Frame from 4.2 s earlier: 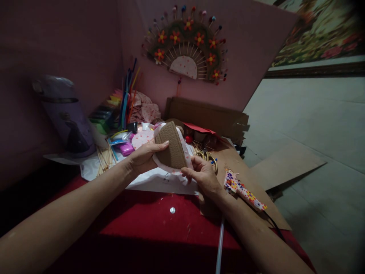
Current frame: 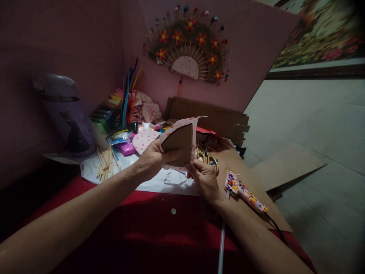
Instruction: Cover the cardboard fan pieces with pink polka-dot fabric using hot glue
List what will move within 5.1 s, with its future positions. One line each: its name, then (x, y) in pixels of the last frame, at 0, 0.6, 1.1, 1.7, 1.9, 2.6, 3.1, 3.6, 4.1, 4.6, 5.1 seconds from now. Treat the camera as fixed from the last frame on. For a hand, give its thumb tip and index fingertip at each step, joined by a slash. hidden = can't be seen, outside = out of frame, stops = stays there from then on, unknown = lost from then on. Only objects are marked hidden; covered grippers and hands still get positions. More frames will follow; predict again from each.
cardboard semicircle with loose pink polka-dot fabric: (179, 145) (176, 146) (184, 162) (185, 166) (185, 167) (184, 170) (183, 167) (181, 163) (181, 164) (179, 163) (179, 158)
left hand: (183, 153)/(184, 139) (178, 151)/(183, 143) (185, 169)/(189, 161) (189, 170)/(191, 162) (189, 171)/(191, 162) (191, 172)/(193, 162) (189, 170)/(192, 159) (187, 165)/(188, 153) (188, 167)/(189, 152) (185, 166)/(186, 152) (182, 159)/(186, 146)
right hand: (186, 163)/(190, 176) (190, 162)/(189, 168) (200, 158)/(195, 157) (198, 156)/(199, 157) (199, 156)/(199, 157) (198, 157)/(199, 158) (198, 154)/(198, 157) (195, 155)/(193, 159) (195, 158)/(195, 161) (194, 161)/(190, 158) (204, 155)/(199, 154)

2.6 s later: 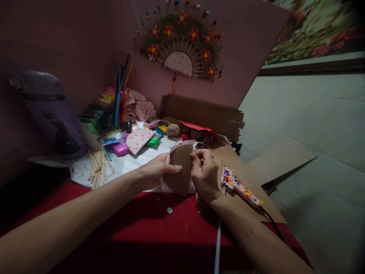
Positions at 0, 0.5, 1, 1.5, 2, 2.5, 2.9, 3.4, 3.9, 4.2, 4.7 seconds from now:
cardboard semicircle with loose pink polka-dot fabric: (179, 168) (178, 165) (175, 162) (176, 163) (174, 162) (173, 156) (168, 148) (162, 141) (162, 140) (161, 140) (165, 141)
left hand: (185, 170)/(188, 160) (184, 168)/(187, 157) (181, 163)/(183, 151) (182, 165)/(183, 150) (179, 164)/(181, 150) (177, 158)/(180, 144) (169, 145)/(173, 133) (161, 138)/(164, 127) (160, 138)/(164, 129) (160, 138)/(162, 126) (164, 138)/(168, 126)
right hand: (193, 154)/(194, 156) (193, 152)/(193, 155) (190, 153)/(188, 157) (190, 156)/(190, 159) (189, 159)/(184, 157) (199, 152)/(194, 151) (195, 152)/(188, 158) (184, 155)/(182, 166) (180, 157)/(181, 165) (185, 154)/(184, 161) (210, 149)/(207, 158)

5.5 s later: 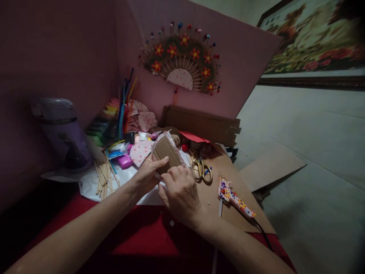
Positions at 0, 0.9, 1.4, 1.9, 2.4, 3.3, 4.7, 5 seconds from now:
cardboard semicircle with loose pink polka-dot fabric: (168, 155) (173, 163) (174, 165) (174, 166) (173, 164) (169, 161) (175, 172) (175, 173)
left hand: (171, 158)/(172, 148) (174, 164)/(179, 154) (175, 166)/(179, 154) (176, 167)/(180, 155) (175, 165)/(178, 154) (170, 161)/(173, 148) (177, 173)/(182, 158) (177, 175)/(183, 161)
right hand: (161, 184)/(163, 183) (187, 153)/(184, 157) (183, 156)/(182, 159) (185, 157)/(183, 160) (190, 153)/(184, 158) (185, 167)/(185, 173) (187, 152)/(184, 156) (186, 153)/(186, 156)

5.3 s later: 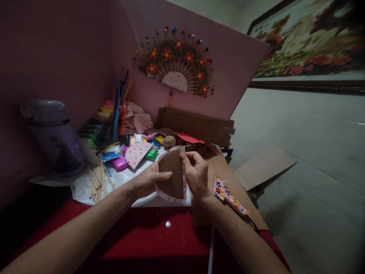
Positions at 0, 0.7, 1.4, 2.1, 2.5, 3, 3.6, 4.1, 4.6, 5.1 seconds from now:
cardboard semicircle with loose pink polka-dot fabric: (171, 174) (168, 165) (167, 166) (179, 189) stops
floral hot glue gun: (220, 190) (221, 190) (242, 182) (215, 174) (214, 174) (214, 174) (213, 174) (213, 175) (213, 176) (213, 178)
left hand: (173, 175)/(178, 160) (167, 165)/(170, 150) (168, 165)/(170, 154) (182, 189)/(188, 168) stops
right hand: (181, 155)/(181, 157) (228, 195)/(223, 186) (234, 189)/(233, 187) (208, 183)/(208, 197) (207, 183)/(209, 197) stops

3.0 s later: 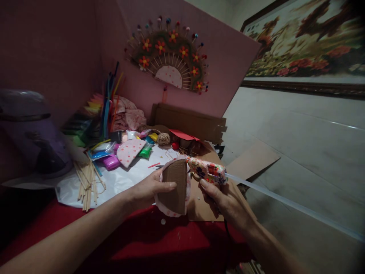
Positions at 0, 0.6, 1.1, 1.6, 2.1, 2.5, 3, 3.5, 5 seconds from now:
floral hot glue gun: (209, 170) (209, 171) (209, 172) (208, 172) (208, 175) (208, 173) (208, 174) (207, 181) (207, 183)

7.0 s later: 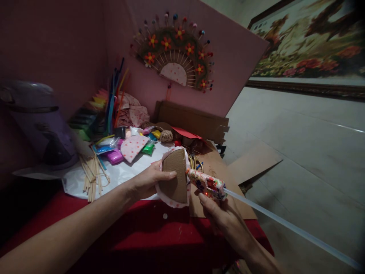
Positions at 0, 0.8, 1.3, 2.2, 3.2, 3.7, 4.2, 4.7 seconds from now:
floral hot glue gun: (209, 184) (224, 206) (235, 220) (206, 181) (223, 212) (206, 186) (206, 185) (205, 188)

